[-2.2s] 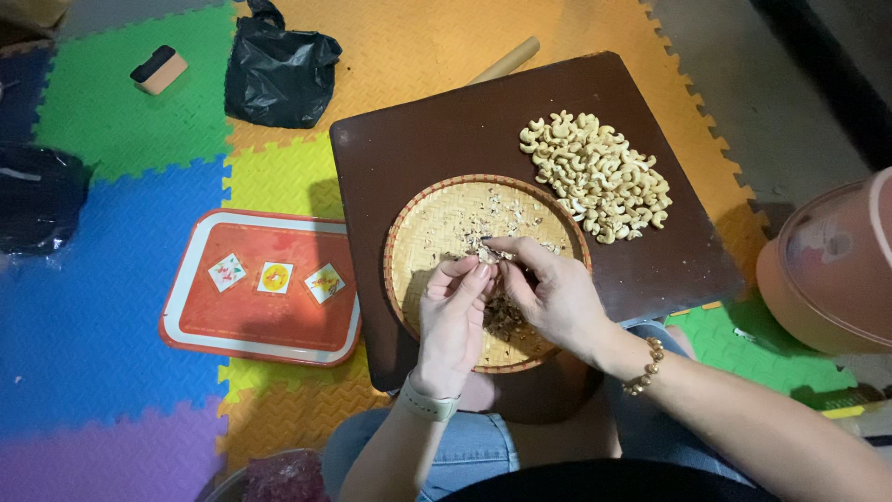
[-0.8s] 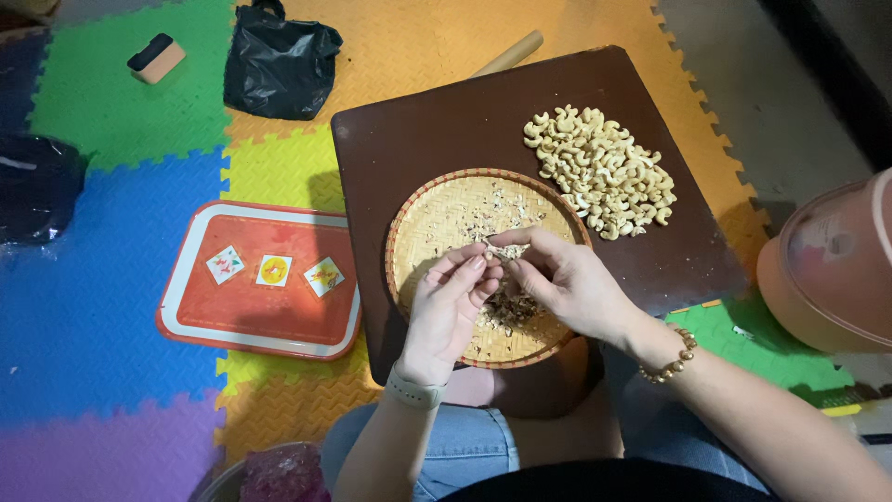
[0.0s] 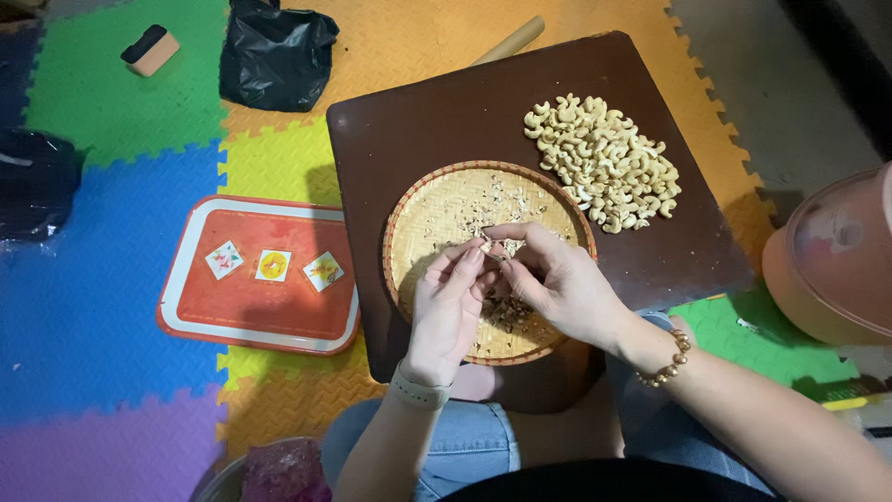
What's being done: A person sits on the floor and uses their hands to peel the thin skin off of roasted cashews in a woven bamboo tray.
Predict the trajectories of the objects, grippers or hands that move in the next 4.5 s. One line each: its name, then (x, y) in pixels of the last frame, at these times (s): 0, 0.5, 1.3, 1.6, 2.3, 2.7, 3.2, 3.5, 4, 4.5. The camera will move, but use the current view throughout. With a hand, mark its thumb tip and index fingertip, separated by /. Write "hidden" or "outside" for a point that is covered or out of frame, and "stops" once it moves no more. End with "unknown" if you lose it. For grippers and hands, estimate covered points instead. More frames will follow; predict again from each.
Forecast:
cashew nut: (485, 245) (486, 244) (487, 248) (485, 248) (477, 248) (489, 254) (527, 279) (527, 277) (487, 253) (484, 251)
small metal peeling knife: (506, 248) (505, 246) (501, 248) (496, 247) (493, 248) (502, 253) (545, 272) (543, 271) (504, 253) (499, 253)
left hand: (477, 251)/(480, 239) (482, 253)/(482, 243) (486, 257)/(479, 253) (485, 258)/(478, 257) (481, 250)/(476, 253) (492, 255)/(486, 258) (527, 283)/(520, 276) (527, 282)/(522, 273) (487, 262)/(476, 252) (486, 262)/(472, 255)
right hand: (509, 265)/(488, 233) (510, 262)/(491, 233) (511, 262)/(487, 234) (510, 258)/(484, 231) (506, 267)/(488, 232) (520, 274)/(505, 240) (558, 289)/(540, 254) (562, 288)/(537, 253) (517, 273)/(494, 232) (511, 272)/(488, 234)

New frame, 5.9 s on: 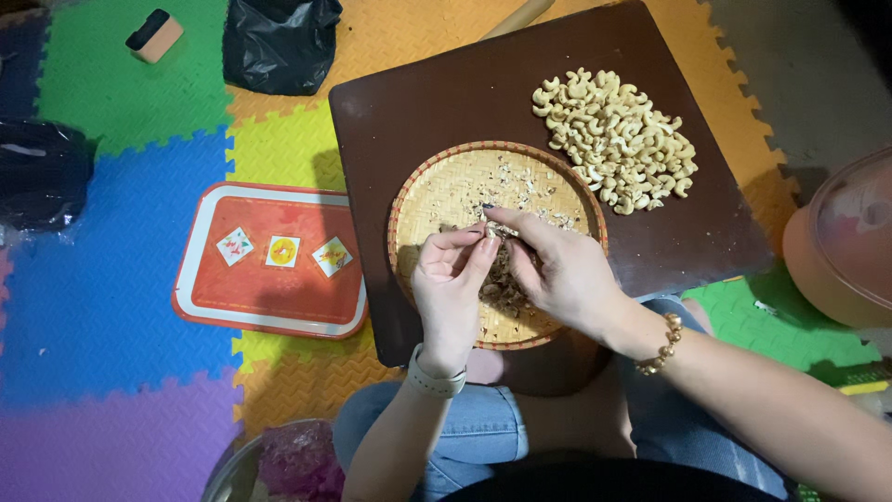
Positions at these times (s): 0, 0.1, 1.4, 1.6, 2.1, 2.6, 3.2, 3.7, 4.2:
right hand: (515, 244)/(489, 214) (515, 242)/(487, 209) (515, 246)/(493, 227) (512, 246)/(493, 229) (514, 245)/(491, 231) (525, 240)/(499, 232) (516, 249)/(492, 222) stops

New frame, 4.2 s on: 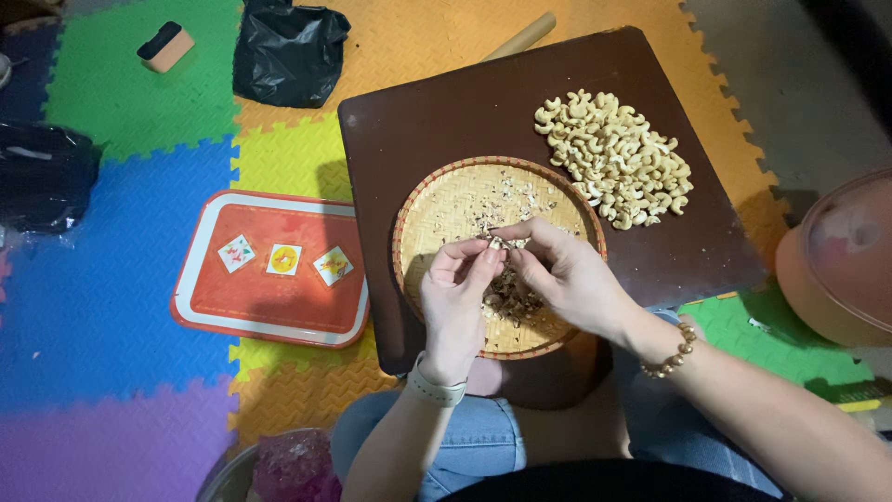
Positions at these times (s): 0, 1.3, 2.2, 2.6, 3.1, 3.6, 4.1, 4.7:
left hand: (494, 252)/(485, 245) (490, 252)/(479, 252) (493, 253)/(475, 248) (496, 255)/(476, 246) (495, 257)/(471, 239) (492, 258)/(464, 236) stops

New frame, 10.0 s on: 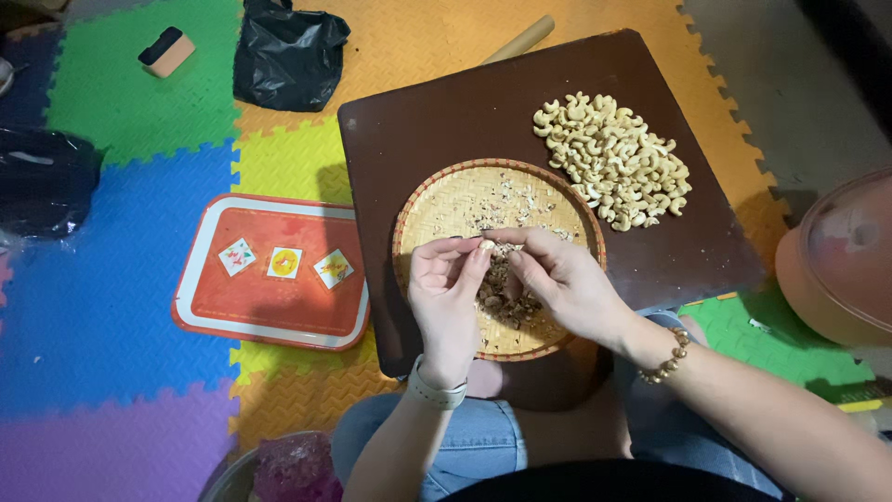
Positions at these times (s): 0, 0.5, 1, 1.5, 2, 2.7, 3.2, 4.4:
left hand: (480, 250)/(458, 244) (474, 249)/(453, 237) (477, 249)/(453, 235) (484, 249)/(468, 235) (480, 252)/(476, 231) (489, 251)/(481, 240) stops

